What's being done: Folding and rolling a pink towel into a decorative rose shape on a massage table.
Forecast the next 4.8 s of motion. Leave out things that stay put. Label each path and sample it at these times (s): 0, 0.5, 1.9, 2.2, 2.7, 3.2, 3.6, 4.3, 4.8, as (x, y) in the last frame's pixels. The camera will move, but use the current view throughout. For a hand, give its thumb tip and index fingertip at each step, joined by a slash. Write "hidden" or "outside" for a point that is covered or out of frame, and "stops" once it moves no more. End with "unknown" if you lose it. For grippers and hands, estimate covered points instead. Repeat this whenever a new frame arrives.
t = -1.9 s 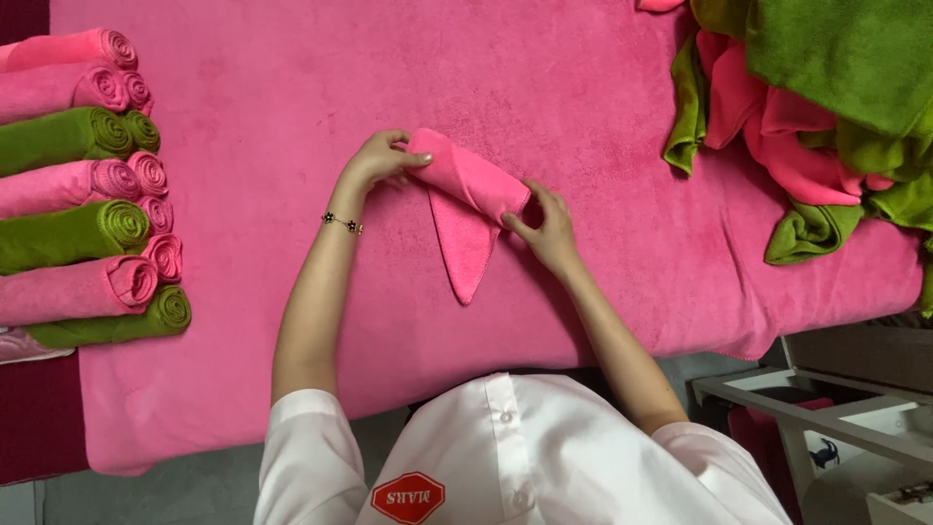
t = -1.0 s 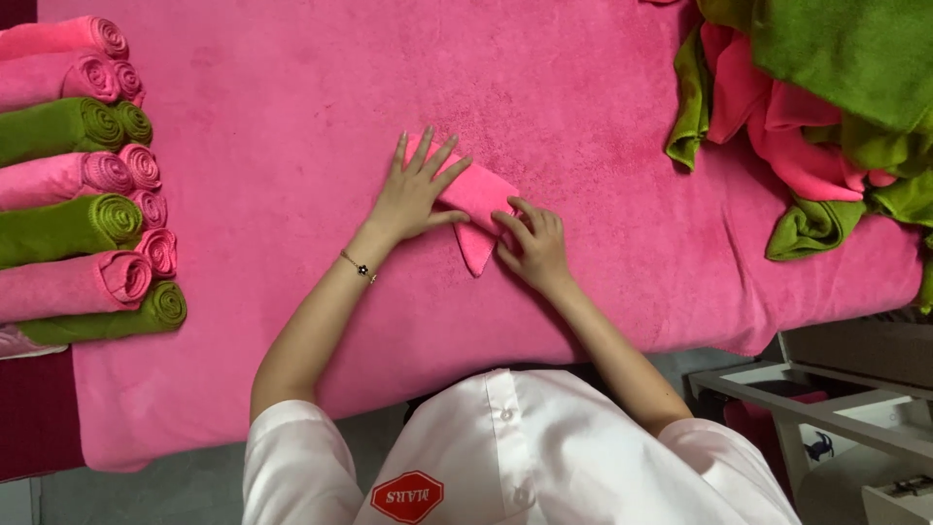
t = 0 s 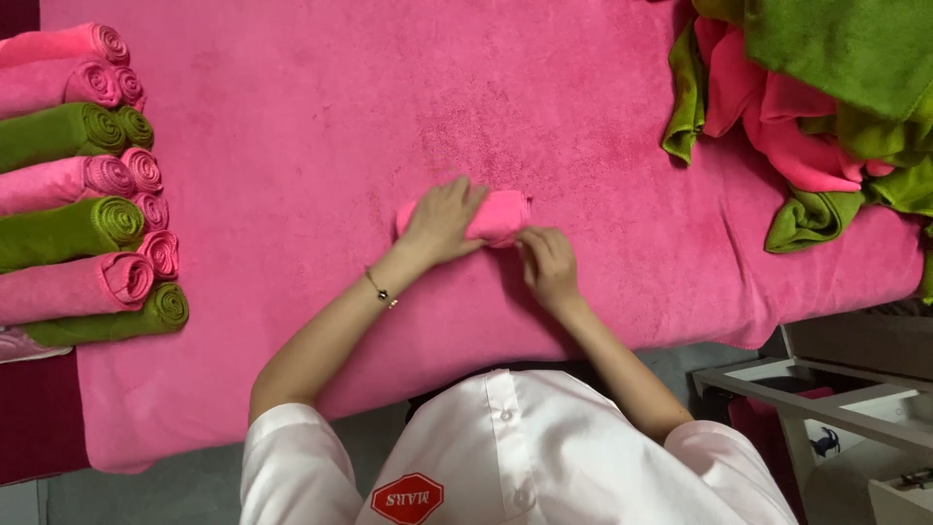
pink towel: (465, 217) (475, 242) (476, 238) (475, 235) (473, 231) (516, 202) (509, 196) (506, 202) (517, 201)
left hand: (482, 246)/(487, 190) (526, 210)/(523, 201) (529, 216)/(528, 201) (528, 202)/(513, 190) (527, 218)/(512, 219) (524, 222)/(510, 224) (513, 222)/(513, 201) (522, 231)/(510, 212) (522, 231)/(520, 219)
right hand: (519, 241)/(516, 236) (537, 214)/(534, 210) (534, 201)/(544, 194) (522, 210)/(529, 199) (515, 224)/(525, 216) (524, 212)/(528, 207) (521, 208)/(525, 194) (516, 196)/(517, 164) (521, 201)/(525, 168)

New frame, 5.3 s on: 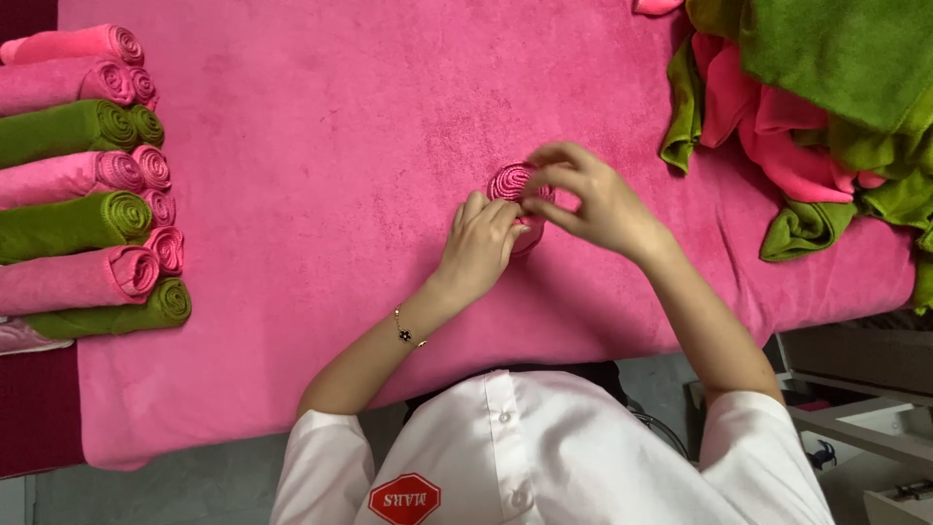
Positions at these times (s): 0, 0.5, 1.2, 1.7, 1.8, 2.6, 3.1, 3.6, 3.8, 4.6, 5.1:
pink towel: (518, 204) (525, 206) (529, 206) (541, 208) (541, 205) (509, 199) (499, 210) (492, 197) stops
left hand: (523, 229)/(521, 217) (532, 231)/(524, 223) (534, 217)/(522, 217) (565, 226)/(561, 163) (563, 219)/(558, 160) (516, 207)/(509, 174) (487, 198)/(481, 183) (452, 195)/(436, 189) (461, 192)/(456, 176) (456, 187)/(433, 181) (478, 189)/(465, 171)
right hand: (528, 204)/(527, 190) (538, 218)/(550, 214) (550, 223)/(561, 217) (555, 233)/(568, 219) (553, 228)/(565, 214) (549, 225)/(540, 163) (512, 195)/(510, 183) (540, 167)/(548, 142) (520, 174)/(515, 162) (526, 173)/(539, 145) (526, 172)/(521, 159)

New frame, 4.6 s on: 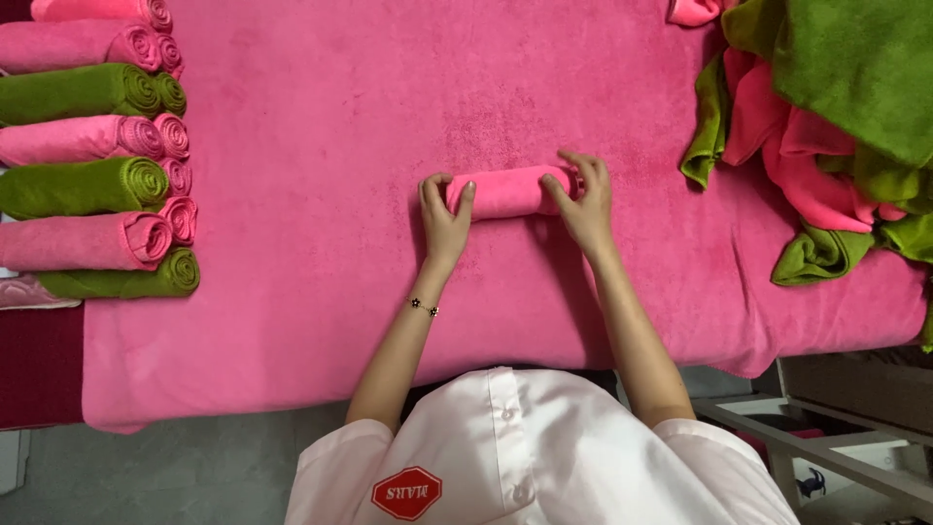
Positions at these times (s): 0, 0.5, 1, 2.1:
pink towel: (509, 193) (505, 195) (508, 185) (498, 270)
left hand: (473, 183)/(450, 176) (494, 188)/(483, 168) (480, 185)/(459, 175) (512, 260)/(519, 258)
right hand: (545, 176)/(560, 149) (545, 175)/(541, 162) (553, 170)/(556, 152) (550, 246)/(558, 259)

